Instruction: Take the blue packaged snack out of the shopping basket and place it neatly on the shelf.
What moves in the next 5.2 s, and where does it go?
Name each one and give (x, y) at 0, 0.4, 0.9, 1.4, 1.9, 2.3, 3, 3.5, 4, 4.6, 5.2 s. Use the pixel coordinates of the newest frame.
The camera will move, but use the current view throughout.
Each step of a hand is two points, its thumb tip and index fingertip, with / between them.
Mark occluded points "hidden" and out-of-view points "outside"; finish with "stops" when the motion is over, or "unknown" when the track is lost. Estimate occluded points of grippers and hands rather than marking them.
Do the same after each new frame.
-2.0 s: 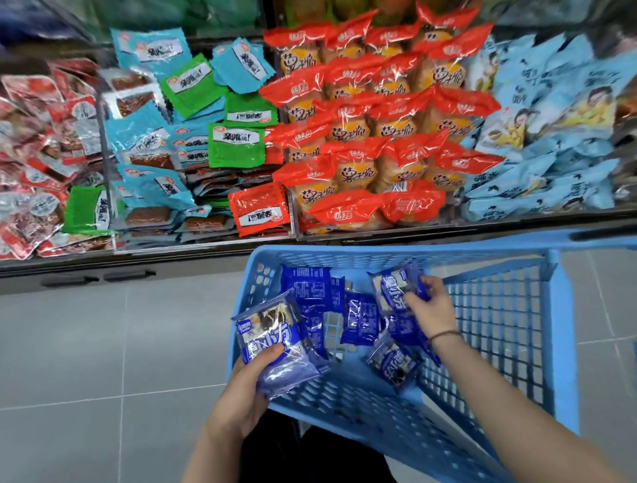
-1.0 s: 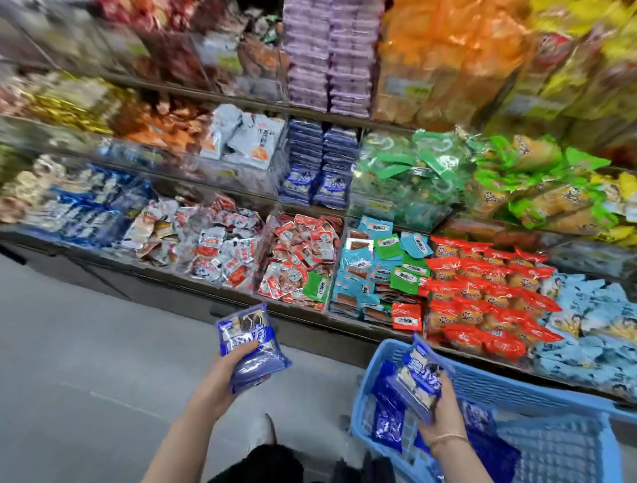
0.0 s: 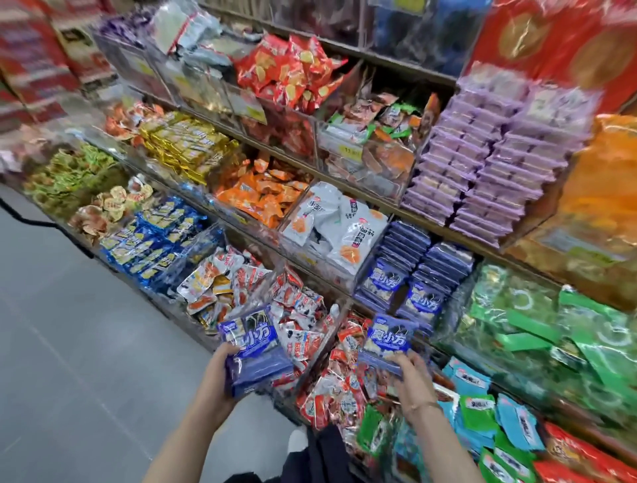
blue snack packet: (386, 344) (387, 273) (385, 272) (385, 272) (385, 272) (385, 272) (385, 272) hidden hidden hidden hidden
blue snack packet: (254, 347) (242, 340) (279, 308) (344, 304) (425, 298) stops
blue snack packet: hidden hidden hidden (306, 298) (307, 297) (306, 302) (374, 314) (388, 273) stops
left hand: (243, 349)/(255, 347) (232, 342)/(242, 338) (269, 304)/(275, 305) (313, 287)/(299, 286) (305, 291)/(298, 287) (304, 298)/(302, 296) (320, 293)/(321, 270) (317, 296)/(322, 253) (316, 297)/(316, 262) (234, 416)/(231, 411) outside
right hand: (388, 356)/(395, 350) (386, 282)/(394, 279) (385, 295)/(406, 283) (358, 322)/(360, 315) (424, 318)/(420, 315) (408, 324)/(408, 321) (385, 321)/(385, 317) (391, 294)/(405, 283) (392, 299)/(410, 286) outside outside

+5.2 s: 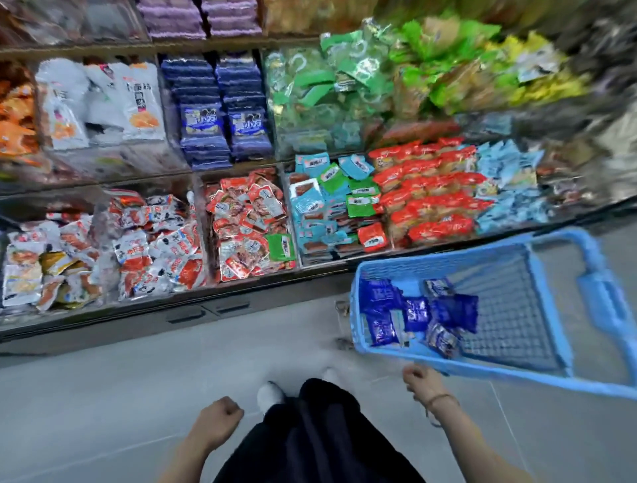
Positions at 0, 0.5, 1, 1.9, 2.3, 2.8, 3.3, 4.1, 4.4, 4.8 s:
blue snack packet: (376, 296) (376, 296) (376, 296) (376, 296) (398, 289) (419, 305) (423, 294) (362, 306) stops
blue snack packet: hidden hidden hidden hidden (393, 281) (393, 281) (393, 281) (374, 296) (379, 289) (413, 281)
left hand: (239, 410)/(232, 420) (355, 359)/(360, 361) (372, 313)/(349, 298) (369, 312)/(350, 297) (367, 312)/(351, 297) (403, 298)/(406, 291) (395, 291)/(398, 290) (368, 310)/(355, 303) (367, 309)/(354, 303) (363, 309)/(353, 302)
right hand: (409, 379)/(407, 383) (497, 332)/(494, 341) (426, 317)/(422, 301) (394, 303)/(370, 285) (399, 295)/(395, 278) (424, 305)/(413, 296) (428, 289)/(423, 289) (371, 323)/(368, 292) (376, 305)/(374, 289) (416, 290)/(416, 287)

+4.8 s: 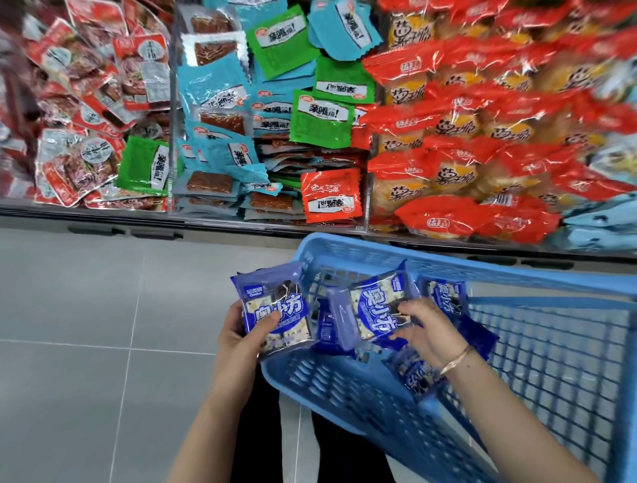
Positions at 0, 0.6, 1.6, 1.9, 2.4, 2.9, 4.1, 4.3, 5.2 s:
blue snack packet: (276, 309) (258, 301) hidden hidden hidden hidden hidden hidden hidden
blue snack packet: (373, 309) (301, 308) (276, 308) (283, 309) (7, 393) hidden hidden hidden hidden
blue snack packet: (330, 334) (330, 334) (338, 331) (365, 352) (165, 426) outside outside outside outside
left hand: (277, 317)/(270, 299) (262, 298)/(275, 294) (285, 319)/(278, 298) (293, 315)/(283, 298) (143, 334)/(155, 322) outside outside unknown
right hand: (393, 307)/(392, 305) (311, 281)/(296, 259) (340, 336)/(350, 314) (367, 357)/(374, 334) (211, 434)/(190, 388) outside outside outside outside

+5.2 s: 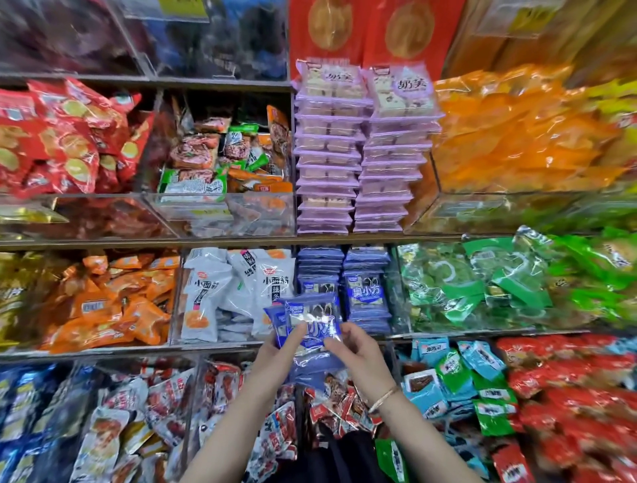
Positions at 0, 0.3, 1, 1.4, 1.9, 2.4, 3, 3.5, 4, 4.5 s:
blue snack packet: hidden (283, 329) (278, 332) (322, 324) (364, 296) stops
blue snack packet: hidden hidden hidden (289, 341) (291, 346) (311, 337) (319, 290) stops
blue snack packet: (315, 324) (340, 305) (319, 292) (319, 292) (319, 292) (319, 292) hidden hidden hidden hidden
left hand: (308, 318)/(301, 322) (284, 321)/(280, 324) (265, 337)/(275, 338) (292, 331)/(293, 330) (282, 341)/(285, 332) (301, 332)/(301, 320) (304, 357)/(288, 319) (305, 375)/(292, 333) outside outside
right hand: (322, 338)/(329, 340) (352, 310)/(350, 313) (317, 312)/(318, 310) (336, 336)/(336, 331) (372, 308)/(379, 313) (340, 329)/(338, 330) (331, 298)/(337, 288) (340, 306)/(342, 289) outside outside

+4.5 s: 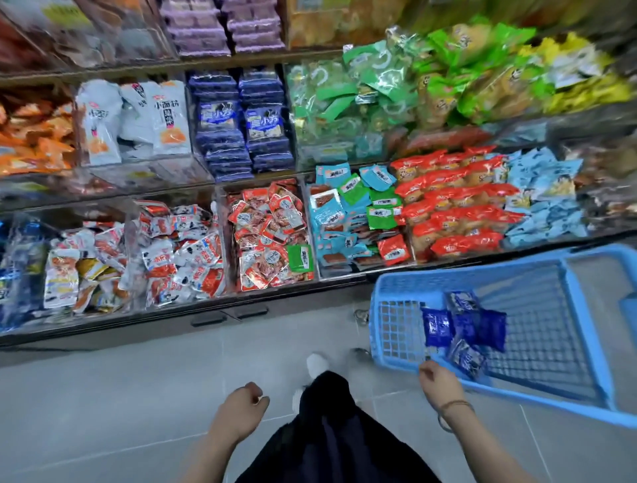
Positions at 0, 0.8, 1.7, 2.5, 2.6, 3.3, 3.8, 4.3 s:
blue snack packet: (490, 330) (496, 323) (451, 319) (393, 329) (395, 329) (415, 330) (414, 323) hidden
blue snack packet: (438, 327) (438, 327) hidden (436, 316) (442, 313) (452, 341) (434, 329) (415, 326)
left hand: (266, 397)/(262, 402) (398, 351)/(375, 329) (443, 311)/(445, 312) (400, 330)/(400, 325) (403, 330)/(403, 325) (413, 309)/(420, 321) (436, 338)/(427, 323) (419, 332)/(409, 322)
right hand: (420, 375)/(415, 378) (504, 335)/(508, 327) (455, 324)/(464, 304) (426, 328)/(439, 314) (438, 318)/(442, 313) (457, 341)/(444, 336) (447, 311)/(449, 303) (463, 356)/(461, 348)

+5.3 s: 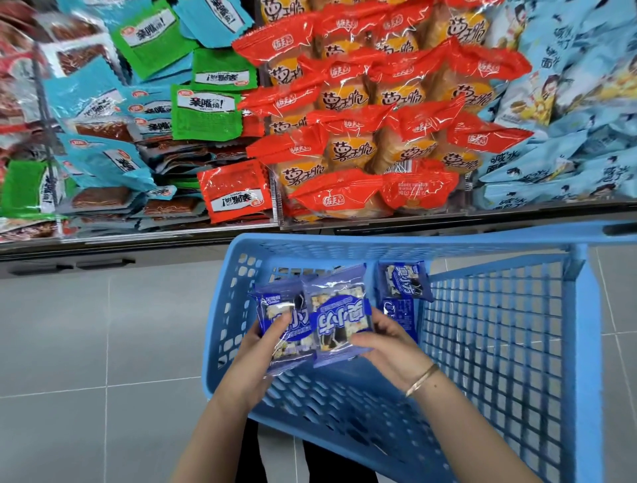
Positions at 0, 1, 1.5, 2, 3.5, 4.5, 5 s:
blue snack packet: (284, 324) outside hidden outside outside outside outside
blue snack packet: (339, 315) hidden hidden outside outside outside outside
left hand: (290, 313)/(282, 315) outside outside outside outside outside outside
right hand: (345, 344)/(341, 318) (8, 311)/outside outside outside outside outside outside

